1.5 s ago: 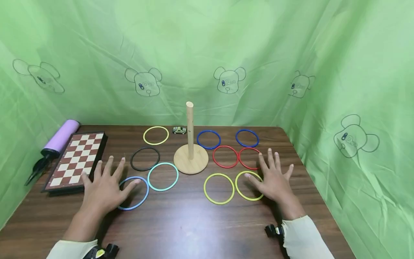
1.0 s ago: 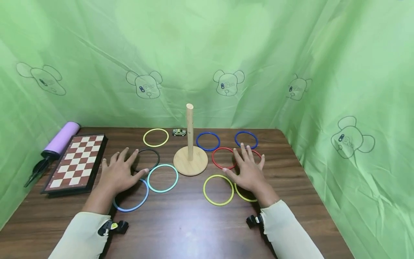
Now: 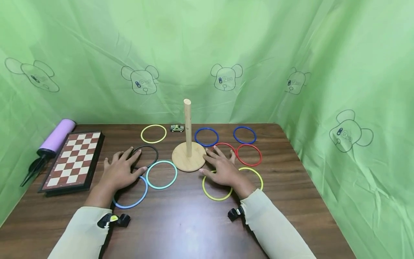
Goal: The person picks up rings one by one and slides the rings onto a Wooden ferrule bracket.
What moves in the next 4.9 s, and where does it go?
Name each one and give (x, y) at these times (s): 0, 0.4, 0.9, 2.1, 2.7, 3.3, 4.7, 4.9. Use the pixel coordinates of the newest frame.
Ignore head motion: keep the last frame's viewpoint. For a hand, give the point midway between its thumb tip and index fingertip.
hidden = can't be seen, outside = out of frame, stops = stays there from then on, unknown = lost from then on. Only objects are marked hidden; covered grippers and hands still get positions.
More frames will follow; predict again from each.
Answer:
black plastic ring: (144, 158) (143, 157) (142, 155) (150, 121) (166, 100) (185, 120) (189, 152) (189, 153)
left hand: (140, 159) (139, 160) (134, 158) (144, 125) (160, 103) (177, 123) (184, 152) (185, 153)

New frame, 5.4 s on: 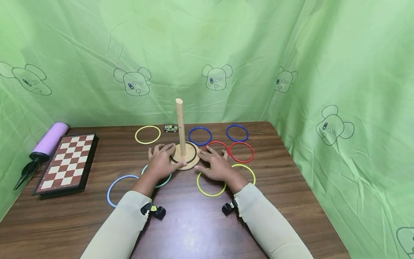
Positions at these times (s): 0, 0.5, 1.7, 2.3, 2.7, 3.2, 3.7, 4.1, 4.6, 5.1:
turquoise plastic ring: (157, 174) (157, 174) (157, 174) (157, 174) (157, 174) (157, 174) (157, 174) (156, 174) (155, 172) (154, 166)
left hand: (179, 154) (180, 155) (177, 155) (166, 154) (161, 166) (160, 172) (158, 176) (157, 176) (157, 175) (156, 169)

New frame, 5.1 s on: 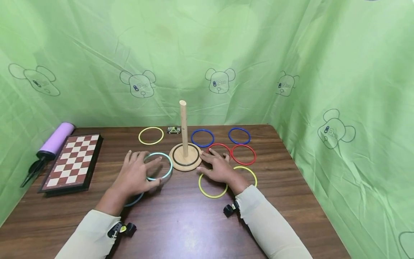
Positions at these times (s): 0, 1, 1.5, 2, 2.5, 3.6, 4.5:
turquoise plastic ring: (157, 166) (151, 142) (152, 122) (156, 109) (168, 106) (180, 134) (185, 149)
left hand: (158, 169) (152, 143) (152, 124) (156, 111) (167, 107) (178, 135) (182, 150)

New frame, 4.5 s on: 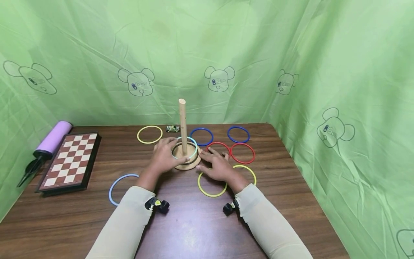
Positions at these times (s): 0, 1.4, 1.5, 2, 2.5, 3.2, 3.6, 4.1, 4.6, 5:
left hand: (181, 149) (183, 154) (183, 154) (183, 153) (183, 154) (170, 155) (159, 161) (143, 171) (134, 183) (131, 189)

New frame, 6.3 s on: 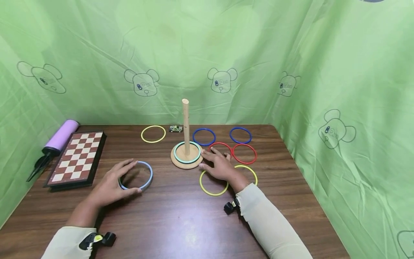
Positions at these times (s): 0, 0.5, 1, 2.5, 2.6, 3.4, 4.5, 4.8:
light blue plastic ring: (136, 176) (138, 168) (144, 157) (169, 104) (171, 105) (183, 127) (188, 149) (189, 150)
left hand: (137, 178) (138, 170) (145, 159) (171, 104) (173, 104) (184, 125) (186, 148) (187, 149)

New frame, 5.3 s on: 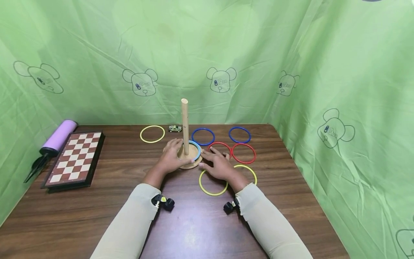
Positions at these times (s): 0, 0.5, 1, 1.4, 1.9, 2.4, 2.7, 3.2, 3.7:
left hand: (186, 150) (185, 150) (186, 150) (176, 145) (159, 139) (156, 138) (155, 137) (155, 135) (153, 134)

